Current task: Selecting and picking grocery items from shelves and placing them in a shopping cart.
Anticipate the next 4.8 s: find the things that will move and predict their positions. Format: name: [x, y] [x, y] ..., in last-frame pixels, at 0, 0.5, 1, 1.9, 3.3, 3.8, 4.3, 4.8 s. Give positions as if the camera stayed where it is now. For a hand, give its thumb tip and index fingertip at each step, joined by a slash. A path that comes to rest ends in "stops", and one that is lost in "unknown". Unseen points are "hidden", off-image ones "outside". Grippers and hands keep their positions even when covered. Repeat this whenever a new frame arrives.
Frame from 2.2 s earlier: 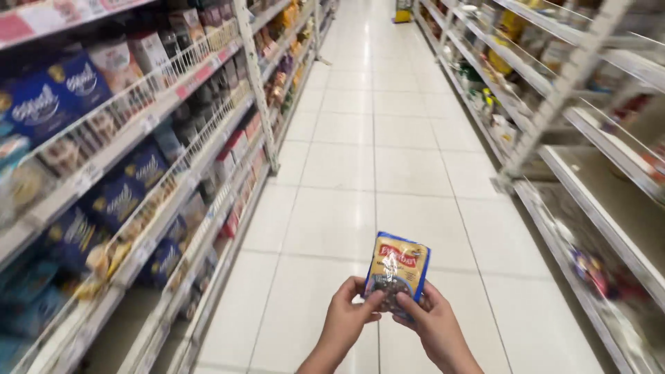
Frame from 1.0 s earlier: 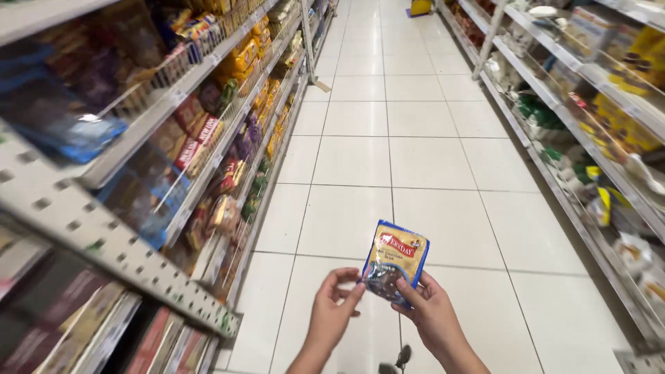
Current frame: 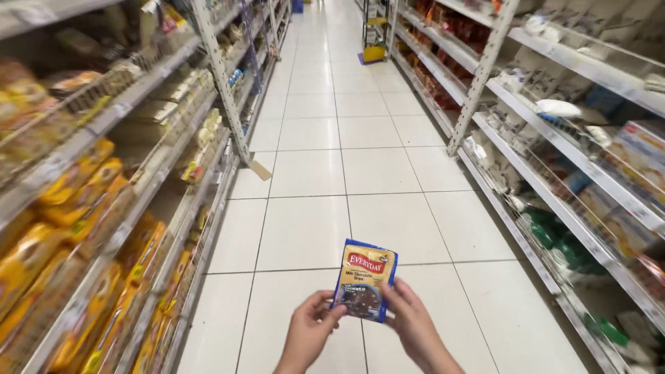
blue and yellow Everyday chocolate drink sachet: [365, 280] [357, 133] [351, 78] [339, 29] outside outside stops
left hand: [347, 309]/[344, 299] [341, 136]/[341, 135] [340, 78]/[340, 78] [334, 27]/[334, 27] [321, 0]/[322, 1] outside outside outside
right hand: [386, 286]/[378, 278] [369, 136]/[367, 136] [359, 77]/[358, 83] [346, 33]/[344, 33] outside outside outside outside

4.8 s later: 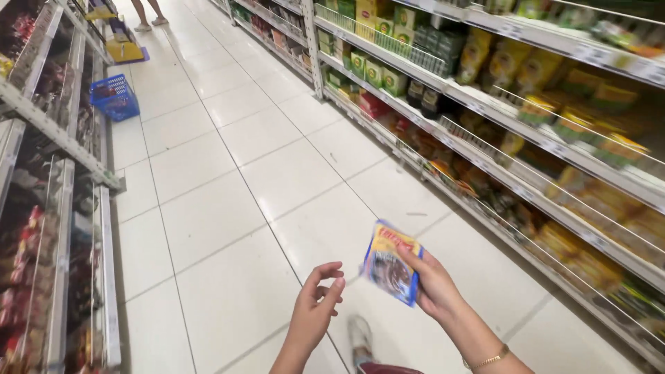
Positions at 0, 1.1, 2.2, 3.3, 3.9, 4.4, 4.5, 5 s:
blue and yellow Everyday chocolate drink sachet: [392, 263] [241, 63] [218, 8] [241, 4] [271, 37] [285, 48] [285, 48] [274, 32]
left hand: [342, 279]/[341, 265] [231, 62]/[232, 63] [212, 9]/[211, 10] [237, 6]/[240, 6] [257, 29]/[260, 30] [265, 41]/[268, 42] stops
right hand: [403, 247]/[392, 242] [255, 62]/[254, 66] [225, 8]/[226, 12] [243, 8]/[245, 11] [272, 40]/[274, 40] [286, 50]/[286, 48] [283, 52]/[287, 46] [282, 20]/[284, 18]

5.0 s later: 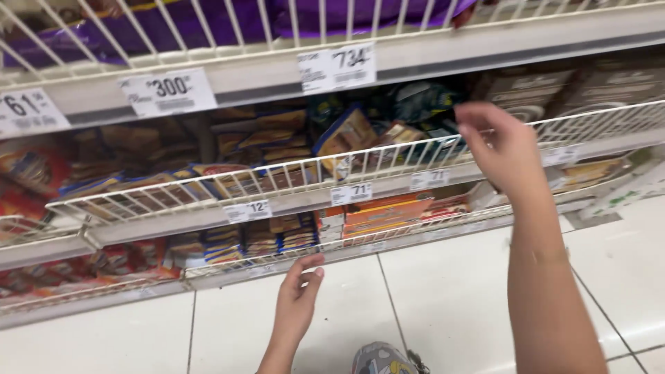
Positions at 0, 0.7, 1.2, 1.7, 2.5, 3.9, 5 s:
teal Ricoa breakfast cocoa pouch: [424, 101] [433, 93] [440, 214] [426, 248] [428, 259] [431, 272] [435, 273]
left hand: [322, 270]/[323, 258] [359, 272]/[363, 262] [397, 241]/[390, 214] [400, 286]/[386, 243] [424, 317]/[410, 286] [392, 314]/[416, 313] [399, 329]/[412, 315]
right hand: [460, 128]/[459, 110] [440, 86]/[452, 71] [446, 215]/[431, 196] [459, 249]/[456, 193] [438, 200]/[432, 207] [438, 201]/[429, 212] [463, 204]/[446, 210]

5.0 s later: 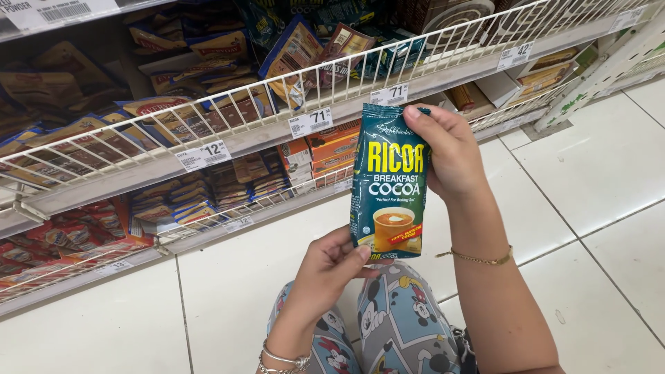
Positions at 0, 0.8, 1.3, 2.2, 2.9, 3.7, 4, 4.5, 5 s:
teal Ricoa breakfast cocoa pouch: [391, 182] [378, 171] [368, 11] hidden [371, 25] stops
Swiss Miss dark chocolate sachet: [342, 54] [342, 54] [342, 54] [366, 20] [327, 161] [340, 166] [333, 173] [342, 184] [382, 166]
left hand: [367, 246]/[379, 232] [362, 233]/[354, 204] [360, 241]/[363, 219] [357, 242]/[366, 228] [334, 189]/[333, 179] [318, 197]/[342, 195] [318, 201]/[337, 200] [332, 221]/[332, 211] [315, 214]/[314, 200]
right hand: [412, 110]/[397, 121] [387, 178]/[380, 151] [387, 16]/outside outside/[392, 0] [348, 147]/[338, 144] [367, 165]/[355, 171] [356, 197]/[347, 175] [358, 212]/[352, 189] [394, 194]/[390, 177]

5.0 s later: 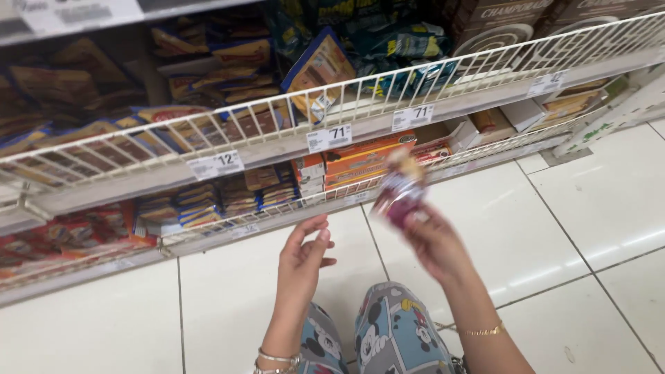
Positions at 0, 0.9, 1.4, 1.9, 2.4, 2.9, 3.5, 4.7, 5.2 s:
Swiss Miss dark chocolate sachet: [401, 189] [375, 212] [358, 196] [339, 231] [340, 234] [341, 236] [344, 235] [349, 200] [346, 176]
left hand: [327, 235]/[327, 218] [357, 249]/[353, 232] [344, 240]/[343, 233] [340, 244]/[335, 233] [338, 243]/[336, 233] [341, 246]/[337, 232] [340, 243]/[342, 232] [346, 236]/[344, 234] [338, 220]/[335, 217]
right hand: [410, 219]/[406, 199] [389, 225]/[385, 208] [374, 204]/[367, 189] [357, 237]/[348, 219] [356, 238]/[347, 226] [359, 235]/[349, 229] [360, 234]/[351, 228] [369, 211]/[361, 197] [354, 214]/[355, 182]

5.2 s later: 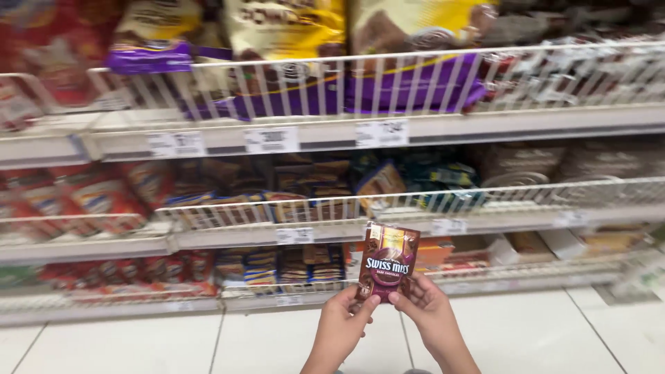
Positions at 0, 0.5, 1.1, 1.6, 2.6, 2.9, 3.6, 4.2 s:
Swiss Miss dark chocolate sachet: [388, 263] [313, 327] [316, 324] [320, 325] [435, 323] [512, 307] hidden hidden
left hand: [377, 298]/[374, 296] [319, 321]/[319, 310] [320, 314]/[324, 304] [326, 313]/[330, 306] [440, 332]/[442, 335] [508, 300]/[513, 320] unknown
right hand: [392, 296]/[395, 269] [336, 346]/[328, 317] [349, 341]/[342, 324] [348, 343]/[341, 332] [438, 347]/[429, 336] [532, 351]/[522, 334] unknown

